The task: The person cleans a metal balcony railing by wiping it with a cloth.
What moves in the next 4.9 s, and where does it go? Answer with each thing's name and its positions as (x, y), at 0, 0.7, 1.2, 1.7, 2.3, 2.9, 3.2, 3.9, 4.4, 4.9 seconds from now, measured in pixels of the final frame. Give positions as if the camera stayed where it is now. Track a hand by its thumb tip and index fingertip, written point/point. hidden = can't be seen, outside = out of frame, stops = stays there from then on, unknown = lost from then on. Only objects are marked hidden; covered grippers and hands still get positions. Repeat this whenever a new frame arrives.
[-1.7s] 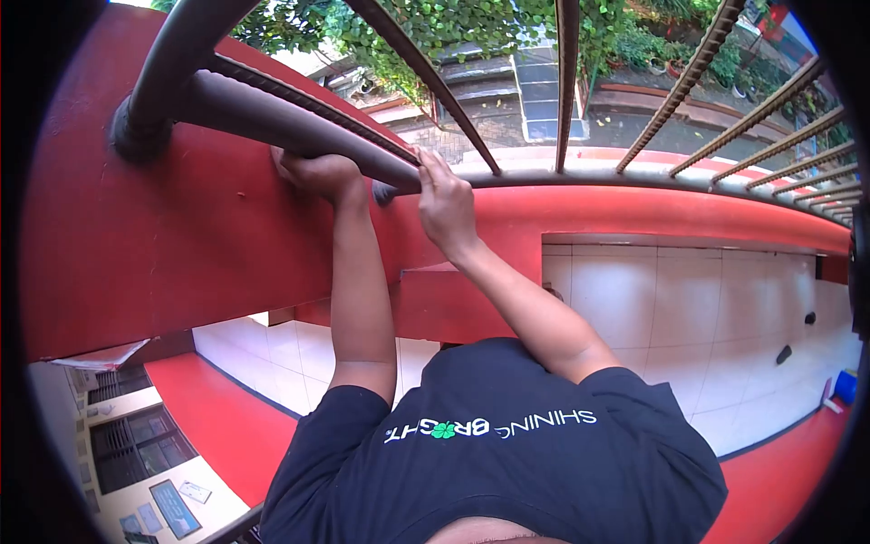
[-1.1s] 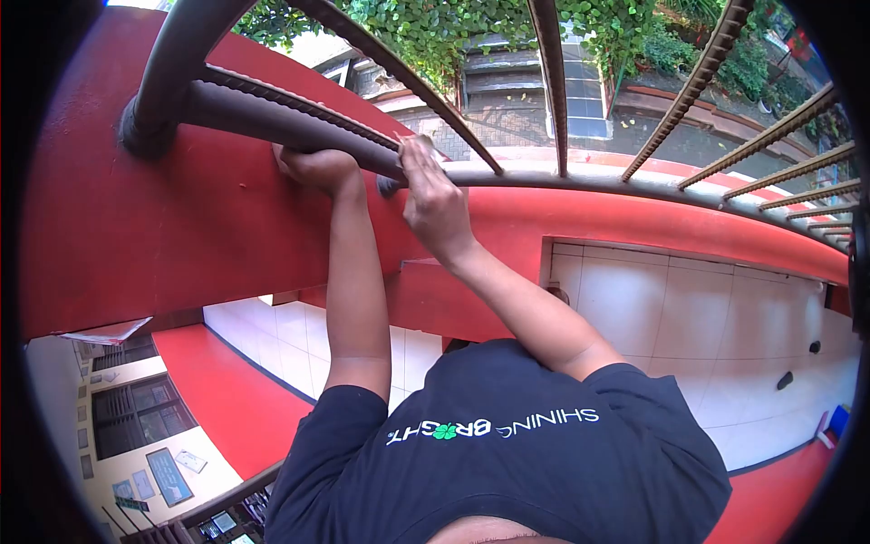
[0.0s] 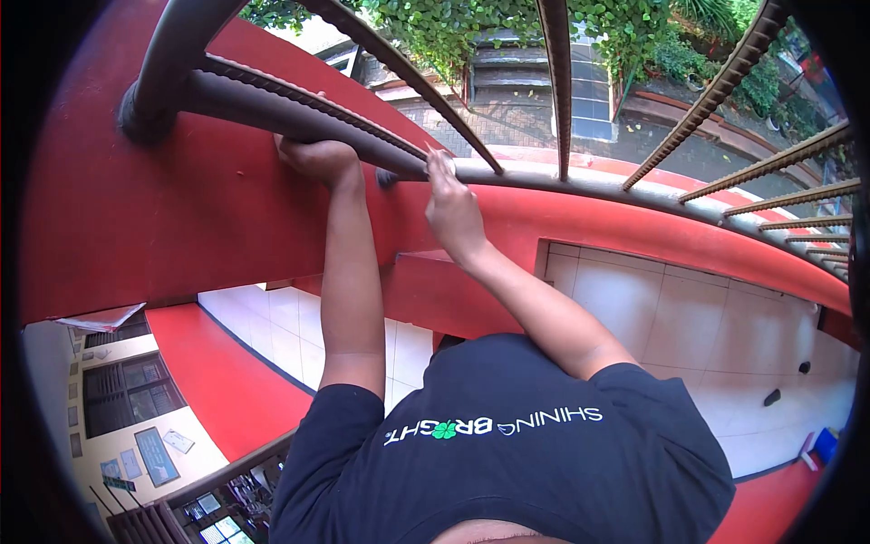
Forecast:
small folded brownish cloth: (447, 165) (443, 147) (454, 154) (448, 160) (440, 168) hidden hidden hidden hidden hidden
left hand: (278, 119)/(303, 94) (293, 114)/(304, 106) (296, 113)/(303, 108) (292, 117)/(305, 106) (308, 105)/(308, 111) (309, 106)/(308, 110) (301, 110)/(308, 107) (309, 106)/(309, 106) (306, 113)/(312, 109) (284, 131)/(301, 111)
right hand: (432, 182)/(425, 144) (443, 173)/(436, 150) (451, 172)/(441, 149) (419, 161)/(405, 128) (431, 166)/(431, 150) (402, 159)/(402, 130) (407, 158)/(404, 120) (394, 161)/(386, 117) (363, 151)/(346, 98) (353, 134)/(342, 94)

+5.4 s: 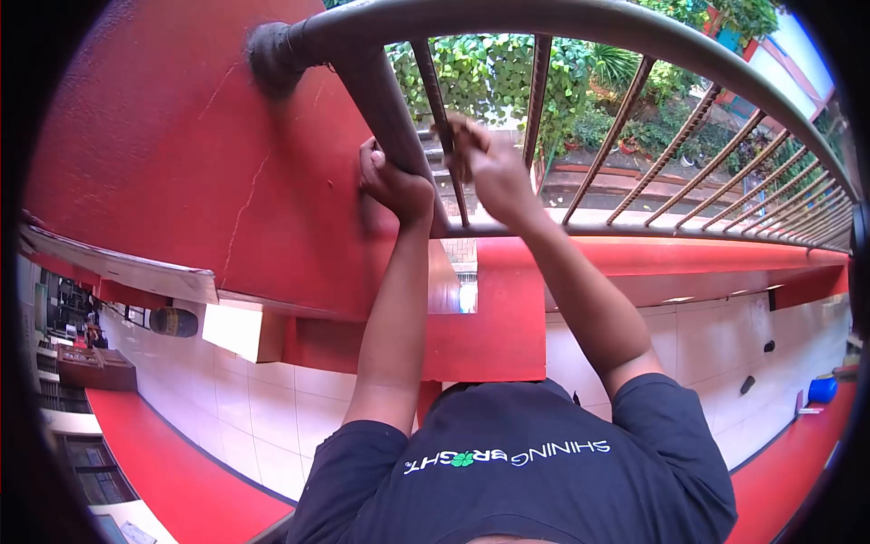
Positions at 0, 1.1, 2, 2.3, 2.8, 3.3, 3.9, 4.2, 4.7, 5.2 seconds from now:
small folded brownish cloth: (455, 147) (458, 128) (471, 211) (473, 217) (471, 205) (465, 198) (468, 144) (398, 43) (443, 133) (449, 175)
right hand: (460, 133)/(441, 127) (457, 105)/(437, 105) (465, 192)/(454, 186) (468, 203)/(459, 197) (473, 209)/(464, 201) (466, 193)/(458, 183) (481, 153)/(462, 120) (451, 84)/(386, 63) (468, 128)/(426, 122) (466, 163)/(429, 154)

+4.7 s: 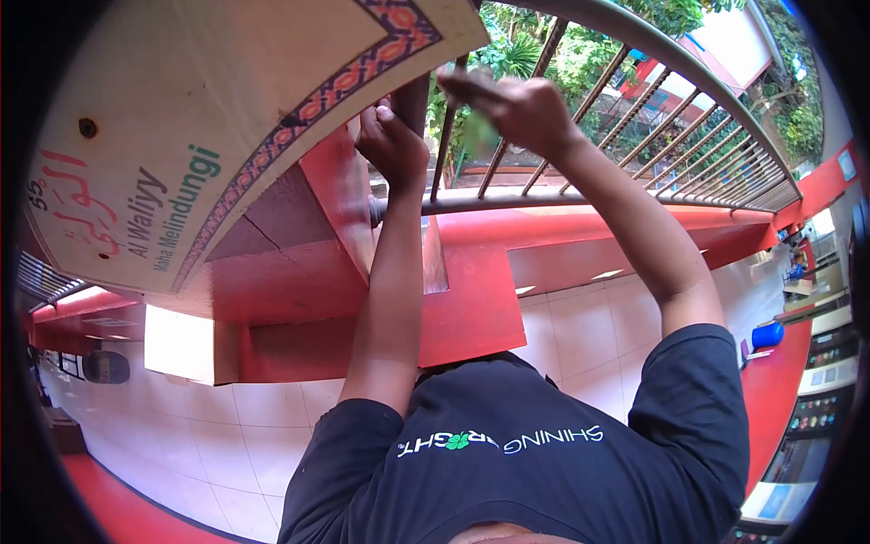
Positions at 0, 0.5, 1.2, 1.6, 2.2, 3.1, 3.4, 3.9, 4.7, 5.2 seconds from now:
small folded brownish cloth: (462, 87) (453, 132) (460, 73) (493, 34) (488, 38) hidden hidden (472, 84) (451, 124) (442, 135)
left hand: (382, 106)/(390, 100) (381, 105)/(389, 101) (379, 108)/(389, 104) (379, 108)/(389, 103) (379, 109)/(390, 105) (383, 110)/(392, 107) (373, 109)/(393, 109) (369, 100)/(395, 97) (383, 98)/(363, 92) (362, 95)/(386, 108)
right hand: (485, 86)/(449, 75) (469, 122)/(436, 111) (479, 86)/(451, 65) (484, 72)/(445, 45) (487, 65)/(456, 57) (485, 92)/(458, 84) (478, 89)/(471, 81) (473, 88)/(454, 76) (448, 138)/(442, 125) (448, 149)/(442, 137)

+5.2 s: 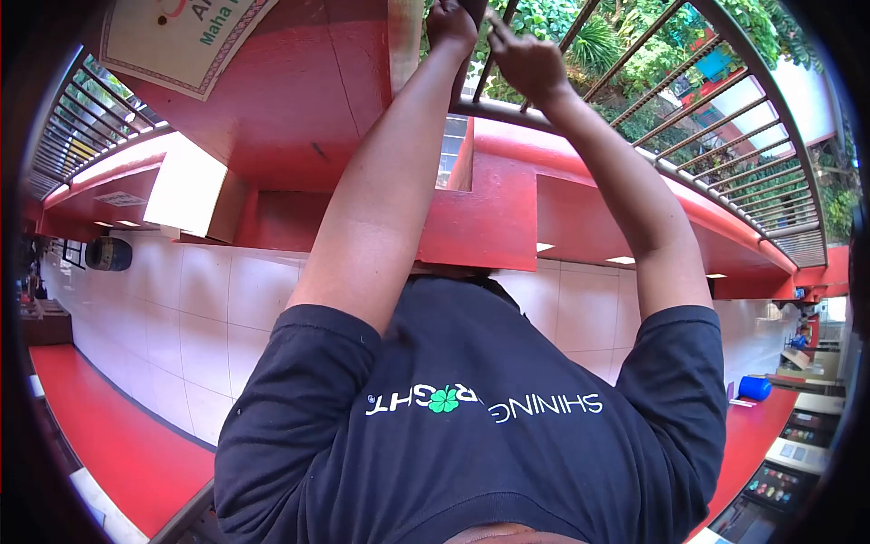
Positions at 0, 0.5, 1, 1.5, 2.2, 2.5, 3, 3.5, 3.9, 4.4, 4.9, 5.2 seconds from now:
small folded brownish cloth: (498, 30) (482, 82) (480, 67) outside (499, 35) (485, 53) (466, 99) (469, 98) (484, 63) (486, 68) (491, 64) (478, 90)
right hand: (500, 42)/(497, 33) (488, 81)/(484, 68) (490, 76)/(480, 71) outside (523, 5)/outside (497, 57)/(488, 48) (482, 98)/(468, 81) (485, 102)/(470, 82) (490, 93)/(473, 68) (492, 96)/(473, 70) (492, 92)/(476, 64) (486, 104)/(469, 78)

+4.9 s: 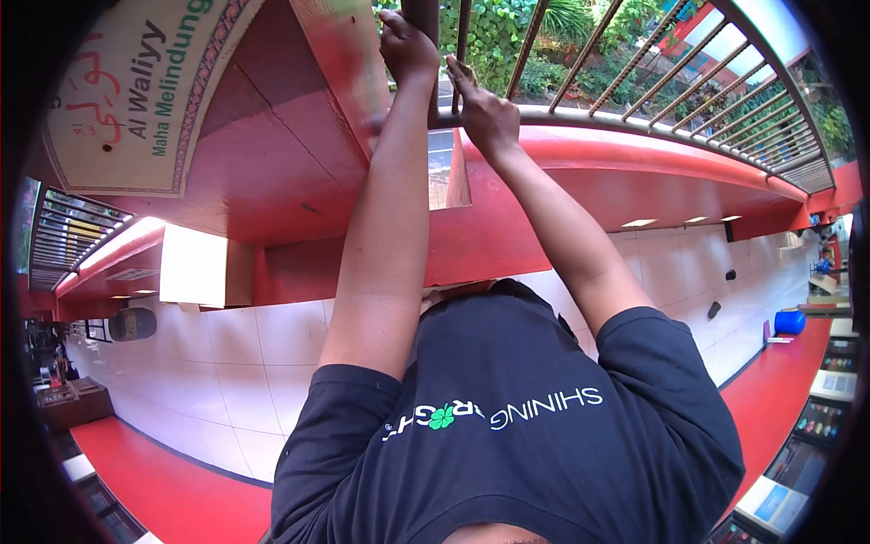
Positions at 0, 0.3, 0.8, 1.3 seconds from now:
small folded brownish cloth: (461, 72) (454, 102) (459, 136) hidden
left hand: (380, 11)/(409, 17) (381, 9)/(415, 17) (380, 12)/(415, 20) (406, 6)/(385, 7)
right hand: (470, 102)/(446, 76) (467, 114)/(442, 91) (476, 150)/(460, 132) (620, 284)/(615, 276)

